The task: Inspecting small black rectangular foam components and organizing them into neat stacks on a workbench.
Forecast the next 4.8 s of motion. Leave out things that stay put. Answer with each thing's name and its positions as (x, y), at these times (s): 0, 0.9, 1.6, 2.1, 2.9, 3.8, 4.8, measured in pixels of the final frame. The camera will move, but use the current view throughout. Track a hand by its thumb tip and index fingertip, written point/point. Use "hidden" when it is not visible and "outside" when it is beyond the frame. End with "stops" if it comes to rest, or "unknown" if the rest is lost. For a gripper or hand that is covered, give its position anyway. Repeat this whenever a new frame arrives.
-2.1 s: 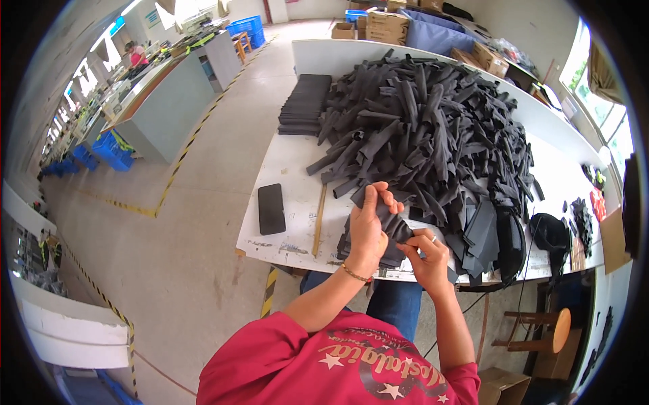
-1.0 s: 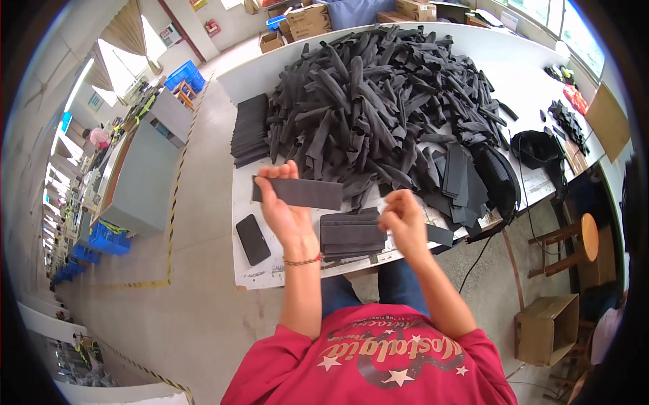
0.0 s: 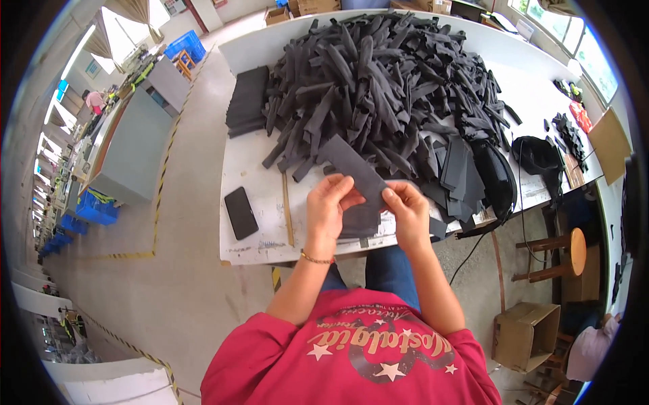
black rectangular foam sleeve: (355, 172) (346, 212) hidden hidden hidden hidden hidden
stack of black foam pieces: (359, 219) (359, 219) (350, 215) (352, 213) (353, 233) (360, 236) (352, 231)
left hand: (346, 175)/(349, 176) (322, 217)/(320, 214) (359, 243)/(359, 233) (361, 243)/(361, 233) (354, 263)/(352, 247) (346, 256)/(340, 226) (351, 250)/(337, 219)
right hand: (387, 190)/(384, 185) (374, 208)/(376, 199) (362, 215)/(365, 185) (370, 217)/(368, 195) (365, 235)/(357, 221) (365, 211)/(369, 196) (368, 242)/(374, 237)

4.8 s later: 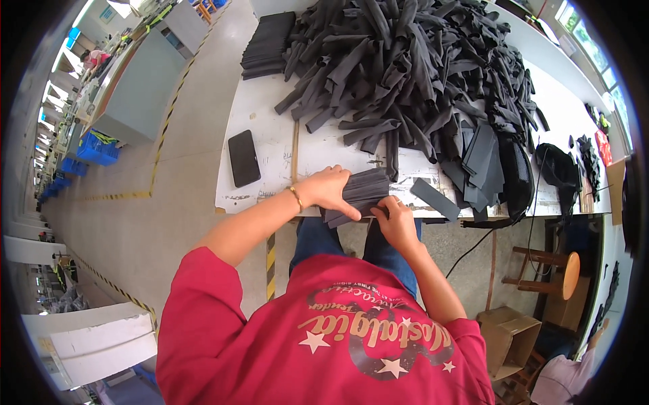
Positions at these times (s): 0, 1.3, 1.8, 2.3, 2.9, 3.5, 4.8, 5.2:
stack of black foam pieces: (359, 194) (349, 177) (350, 177) (345, 171) (338, 166) (353, 160) (316, 155) (285, 90)
left hand: (355, 215)/(345, 179) (342, 202)/(349, 147) (342, 201)/(342, 150) (336, 191)/(337, 142) (339, 195)/(310, 151) (368, 189)/(337, 143) (330, 171)/(327, 150) (260, 117)/(259, 99)
right hand: (375, 209)/(382, 206) (337, 164)/(347, 137) (348, 138)/(351, 127) (351, 191)/(359, 154) (352, 193)/(362, 159) (382, 138)/(397, 98) (317, 189)/(332, 121) (287, 113)/(300, 73)

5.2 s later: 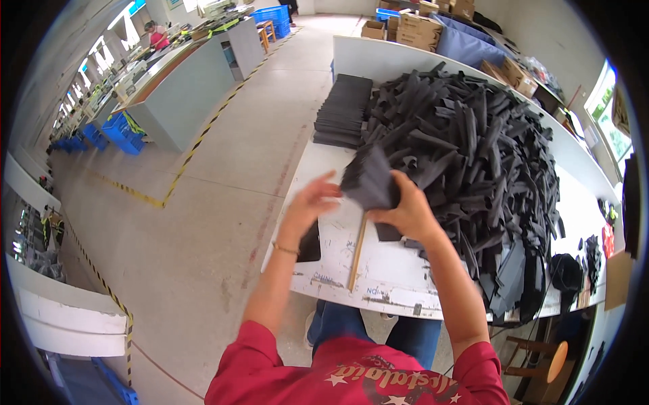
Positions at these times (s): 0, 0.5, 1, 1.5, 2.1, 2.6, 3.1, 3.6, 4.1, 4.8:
stack of black foam pieces: (375, 187) (382, 135) (327, 146) (330, 138) (326, 153) stops
black rectangular foam sleeve: hidden hidden hidden hidden hidden hidden (410, 243) (403, 256) (405, 253) (421, 265)
flat grey insert strip: (464, 302) (464, 302) (464, 302) (464, 302) (464, 302) (462, 301) (457, 307) (454, 308) (465, 286) (446, 290)
left hand: (336, 203)/(336, 181) (330, 147)/(336, 133) (336, 128)/(337, 124) (321, 161)/(320, 124) (314, 159)/(323, 121) (424, 245)/(422, 242) (411, 239)/(404, 239) (404, 253)/(407, 251) (409, 247)/(414, 250) (421, 258)/(422, 251)
right hand: (373, 214)/(392, 173) (377, 152)/(394, 128) (335, 158)/(334, 135) (332, 163)/(333, 123) (344, 239)/(342, 218) (458, 310)/(464, 301) (448, 317)/(456, 301) (451, 318)/(453, 314) (464, 286)/(477, 276) (445, 299)/(452, 291)

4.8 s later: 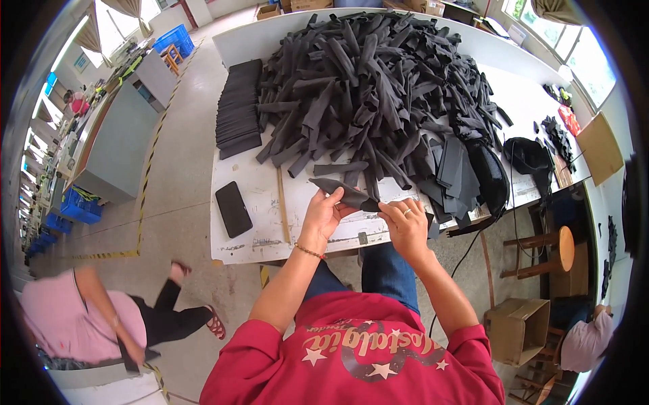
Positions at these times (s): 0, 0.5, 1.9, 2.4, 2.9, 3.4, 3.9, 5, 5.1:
black rectangular foam sleeve: (342, 192) (324, 187) (328, 198) (326, 201) (320, 195) (332, 209) (334, 208) (351, 233) (346, 221)
flat grey insert strip: (377, 207) (362, 214) hidden hidden hidden hidden hidden hidden hidden
left hand: (341, 186)/(343, 181) (345, 182)/(357, 180) (337, 191)/(354, 186) (337, 193)/(354, 189) (328, 187)/(346, 180) (306, 193)/(314, 185) (304, 196)/(310, 192) (330, 214)/(333, 207) (324, 213)/(326, 206)
right hand: (382, 216)/(383, 206) (358, 221)/(365, 204) (365, 223)/(368, 220) (361, 223)/(363, 218) (351, 209)/(356, 208) (362, 215)/(369, 214) (357, 216)/(360, 217) (349, 218)/(350, 213) (354, 226)/(354, 221)

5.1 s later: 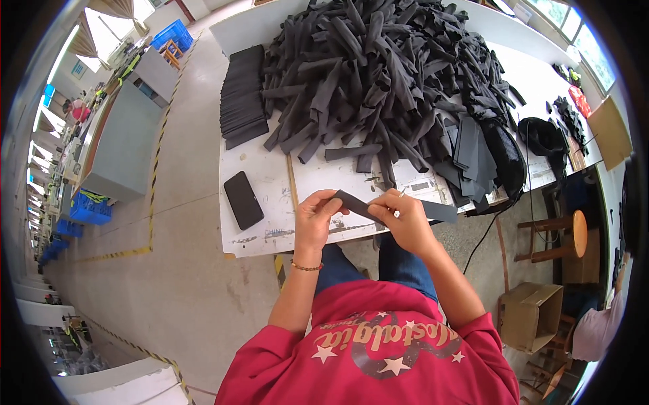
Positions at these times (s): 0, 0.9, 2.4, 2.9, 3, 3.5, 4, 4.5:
black rectangular foam sleeve: (362, 208) (350, 209) (368, 228) (370, 232) (369, 232) (364, 218) (365, 219) (346, 207)
left hand: (338, 200)/(339, 192) (310, 190)/(320, 188) (353, 211)/(356, 218) (344, 205)/(349, 206) (343, 201)/(351, 202) (357, 220)/(358, 225) (357, 214)/(361, 220) (348, 212)/(350, 212)
right hand: (370, 213)/(371, 207) (380, 212)/(382, 208) (369, 208)/(361, 209) (369, 212)/(367, 213) (370, 213)/(366, 213) (371, 199)/(367, 198) (375, 214)/(370, 215) (365, 214)/(367, 215)

